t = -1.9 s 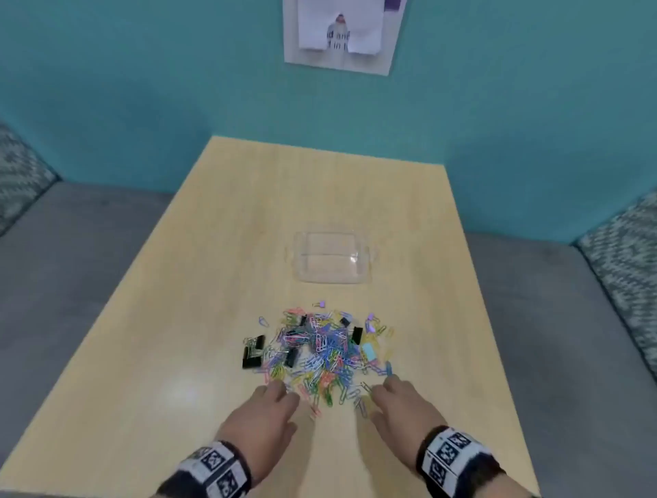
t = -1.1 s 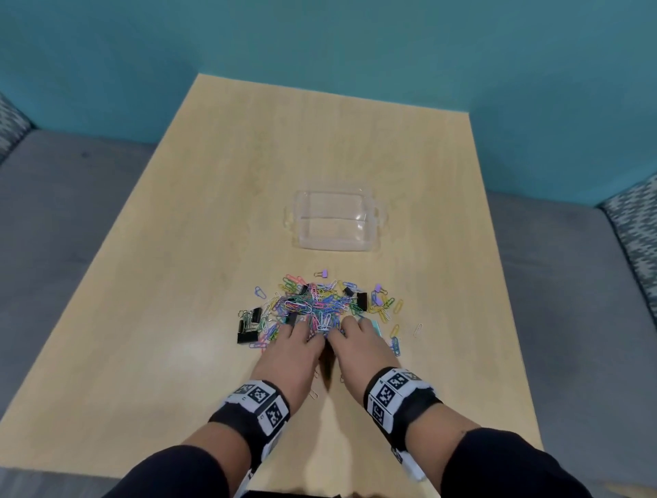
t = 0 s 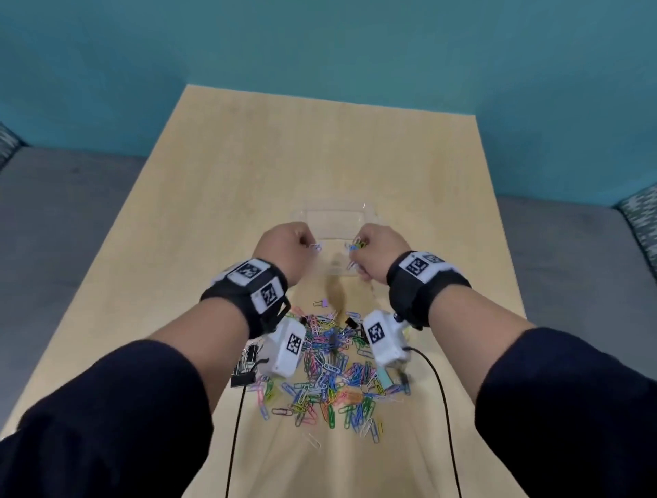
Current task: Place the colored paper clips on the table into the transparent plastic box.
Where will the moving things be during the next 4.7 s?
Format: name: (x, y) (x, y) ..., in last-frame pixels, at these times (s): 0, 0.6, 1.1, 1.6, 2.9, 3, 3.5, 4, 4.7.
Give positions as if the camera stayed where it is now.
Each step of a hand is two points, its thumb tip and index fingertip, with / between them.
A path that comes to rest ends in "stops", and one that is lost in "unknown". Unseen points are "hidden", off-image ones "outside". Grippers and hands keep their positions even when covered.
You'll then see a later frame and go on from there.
bunch of colored paper clips: (337, 247) (326, 387) (324, 368) (326, 402) (324, 409) (323, 411) (321, 405) (324, 411) (325, 321)
light blue binder clip: (385, 378) (385, 378) (385, 378) (385, 378) (385, 378) (385, 378) (375, 359) (371, 362) (371, 362)
left hand: (313, 250)/(312, 252) (286, 451)/(291, 417) (314, 405)/(320, 363) (287, 427)/(307, 414) (300, 451)/(291, 409) (293, 477)/(287, 414) (306, 444)/(311, 401) (277, 451)/(304, 430) (308, 325)/(302, 332)
right hand: (356, 254)/(354, 253) (383, 451)/(379, 439) (330, 401)/(330, 354) (366, 409)/(341, 384) (369, 441)/(357, 407) (373, 471)/(359, 420) (346, 435)/(332, 394) (361, 433)/(341, 408) (349, 323)/(349, 322)

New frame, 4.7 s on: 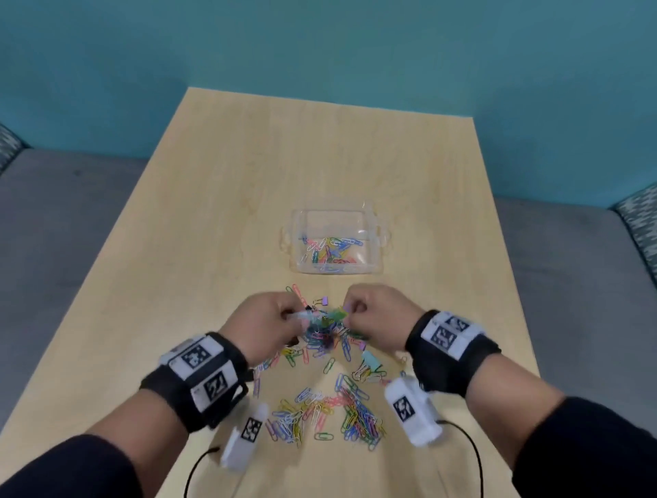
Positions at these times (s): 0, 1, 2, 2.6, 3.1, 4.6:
bunch of colored paper clips: (324, 317) (333, 415) (321, 418) (327, 410) (331, 356) (346, 415)
left hand: (308, 321)/(302, 328) (287, 490)/(285, 432) (309, 456)/(303, 391) (280, 434)/(292, 423) (300, 365)/(302, 367) (296, 448)/(297, 399)
right hand: (348, 320)/(349, 319) (375, 468)/(375, 415) (341, 466)/(333, 403) (376, 423)/(349, 400) (358, 362)/(357, 359) (400, 362)/(386, 325)

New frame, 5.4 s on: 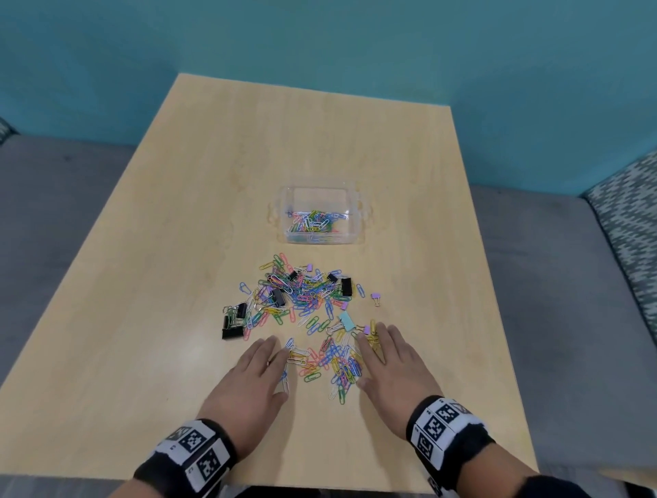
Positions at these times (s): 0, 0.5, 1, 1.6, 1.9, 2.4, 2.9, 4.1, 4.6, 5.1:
bunch of colored paper clips: (328, 362) (328, 364) (316, 360) (313, 354) (315, 355) (314, 344) (313, 209) (310, 365) (310, 365) (293, 359)
left hand: (280, 399)/(279, 362) (282, 406)/(283, 359) (283, 415)/(295, 364) (296, 377)/(310, 346) (276, 379)/(297, 366) (296, 344)/(299, 347) (304, 200)/(309, 197) (236, 319)/(252, 298) (219, 341)/(241, 329) (217, 376)/(234, 349)
right hand: (364, 378)/(366, 338) (356, 379)/(366, 338) (332, 401)/(328, 353) (336, 386)/(322, 351) (347, 374)/(329, 355) (341, 348)/(330, 348) (326, 209)/(322, 200) (337, 337)/(321, 317) (314, 316)/(301, 294) (324, 361)/(303, 335)

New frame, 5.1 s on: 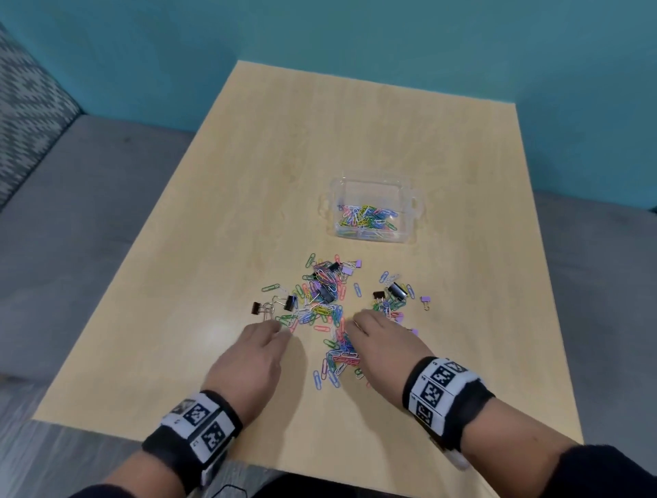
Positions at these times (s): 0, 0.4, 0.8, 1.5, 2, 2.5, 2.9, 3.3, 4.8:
bunch of colored paper clips: (341, 354) (329, 360) (359, 359) (351, 354) (355, 353) (363, 275) (373, 212) (354, 360) (372, 239)
left hand: (266, 362)/(282, 338) (309, 357)/(320, 333) (313, 377)/(316, 351) (320, 379)/(335, 360) (326, 362)/(331, 356) (344, 276)/(344, 276) (357, 206)/(360, 198) (304, 400)/(314, 348) (352, 241)/(352, 243)
right hand: (371, 360)/(350, 331) (353, 367)/(334, 338) (421, 408)/(399, 377) (383, 377)/(364, 347) (391, 359)/(377, 356) (396, 283)/(389, 279) (392, 208)/(391, 198) (406, 399)/(401, 356) (400, 252)/(396, 244)

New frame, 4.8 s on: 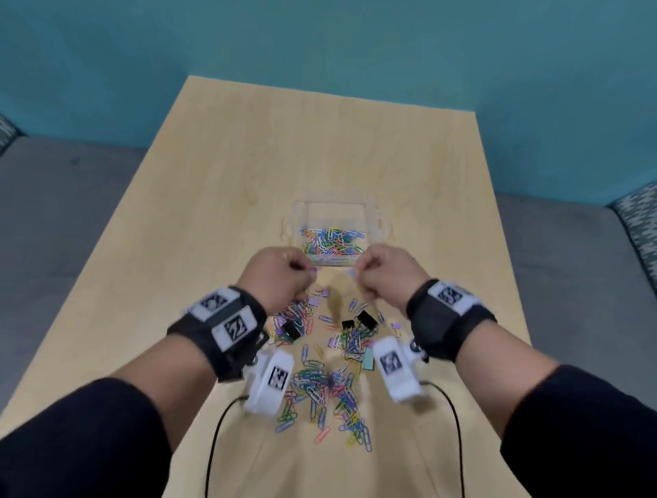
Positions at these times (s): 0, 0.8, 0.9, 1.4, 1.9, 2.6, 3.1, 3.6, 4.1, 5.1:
bunch of colored paper clips: (334, 273) (332, 401) (332, 399) (319, 375) (321, 383) (335, 237) (322, 407) (318, 382) (322, 386) (336, 239)
left hand: (312, 276)/(312, 278) (321, 454)/(301, 375) (328, 445)/(313, 371) (300, 397)/(305, 387) (300, 386)/(293, 390) (322, 234)/(317, 239) (283, 392)/(282, 369) (309, 395)/(311, 370) (293, 406)/(295, 402) (330, 229)/(323, 221)
right hand: (365, 283)/(360, 275) (356, 462)/(360, 381) (338, 450)/(346, 373) (351, 393)/(331, 375) (348, 384)/(348, 388) (360, 240)/(361, 238) (385, 394)/(378, 381) (328, 392)/(324, 368) (349, 386)/(340, 384) (348, 213)/(350, 214)

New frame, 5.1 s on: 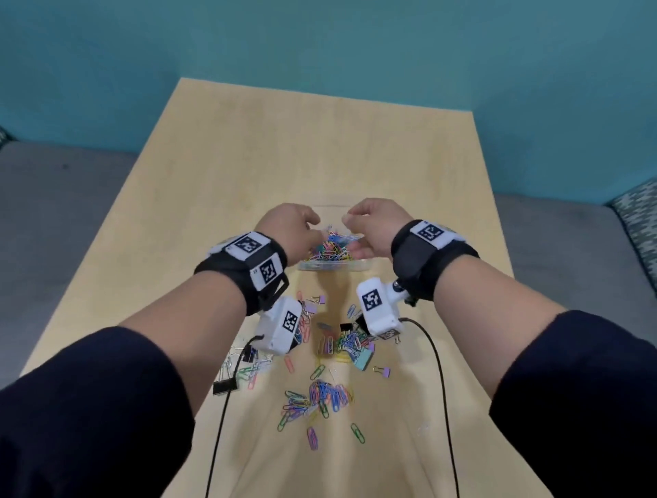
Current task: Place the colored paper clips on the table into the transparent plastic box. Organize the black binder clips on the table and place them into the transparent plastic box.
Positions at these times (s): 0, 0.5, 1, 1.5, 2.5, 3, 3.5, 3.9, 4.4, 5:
bunch of colored paper clips: (333, 244) (317, 404) (315, 387) (320, 401) (330, 247) (320, 410) stops
light blue binder clip: (363, 358) (363, 358) (363, 358) (363, 358) (363, 358) (363, 358) (365, 377) (365, 377) (389, 383) hidden
left hand: (326, 234)/(319, 226) (297, 461)/(282, 402) (307, 397)/(304, 386) (298, 402)/(297, 400) (306, 245)/(297, 251) (287, 351)/(288, 334) (281, 463)/(285, 428) (273, 476)/(277, 442) (264, 479)/(268, 449) (262, 476)/(266, 449)
right hand: (345, 218)/(346, 218) (372, 455)/(365, 406) (334, 395)/(324, 385) (344, 401)/(338, 403) (361, 251)/(358, 253) (376, 353)/(369, 340) (392, 433)/(369, 393) (388, 429)/(377, 382) (399, 413)/(394, 389) (375, 401)/(379, 380)

